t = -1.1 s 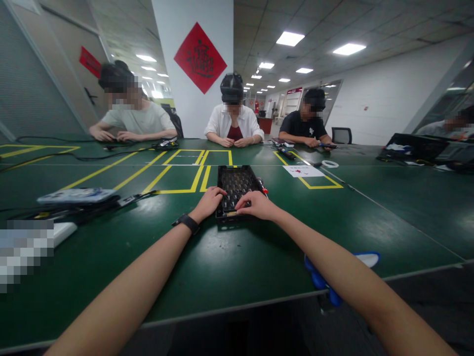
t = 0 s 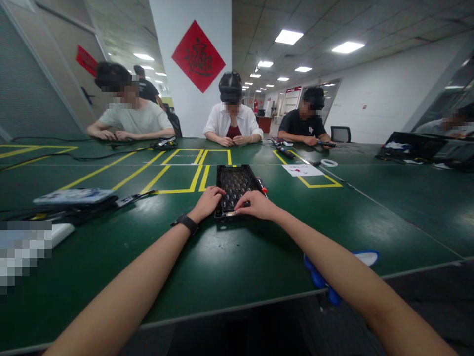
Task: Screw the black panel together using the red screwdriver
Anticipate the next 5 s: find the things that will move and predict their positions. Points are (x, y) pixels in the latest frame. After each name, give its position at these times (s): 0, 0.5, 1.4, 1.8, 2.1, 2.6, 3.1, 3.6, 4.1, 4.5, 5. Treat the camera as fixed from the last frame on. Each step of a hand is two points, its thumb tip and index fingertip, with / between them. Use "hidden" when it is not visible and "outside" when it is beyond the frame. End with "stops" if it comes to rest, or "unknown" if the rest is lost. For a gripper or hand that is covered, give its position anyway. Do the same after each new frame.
left hand: (219, 195)/(225, 195) (219, 195)/(225, 195) (219, 195)/(225, 195) (219, 195)/(225, 195) (219, 195)/(225, 195) (219, 195)/(226, 195) (219, 195)/(226, 196) (219, 195)/(226, 195) (222, 194)/(227, 191) (236, 190)/(237, 188) (238, 185)/(237, 186)
right hand: (237, 212)/(236, 211) (237, 213)/(236, 211) (236, 213)/(234, 209) (236, 214)/(234, 206) (236, 214)/(234, 207) (237, 214)/(234, 208) (237, 214)/(234, 207) (237, 214)/(234, 207) (249, 186)/(248, 188) stops

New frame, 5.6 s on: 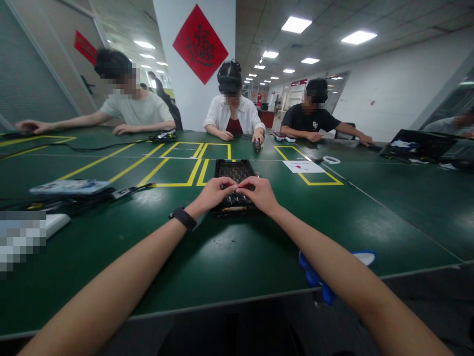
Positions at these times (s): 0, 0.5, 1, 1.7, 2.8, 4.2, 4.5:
red and black screwdriver: (261, 187) (261, 187) (261, 187) (261, 187) (266, 182) (250, 166) (247, 164)
left hand: (237, 185)/(236, 188) (218, 186)/(217, 180) (218, 186)/(218, 180) (217, 186)/(217, 180) (219, 193)/(219, 180) (240, 198)/(238, 193) (239, 198)/(239, 199)
right hand: (239, 189)/(239, 188) (229, 200)/(227, 201) (227, 203)/(227, 206) (225, 204)/(226, 206) (263, 186)/(269, 184) (247, 172)/(248, 171) (251, 171)/(246, 169)

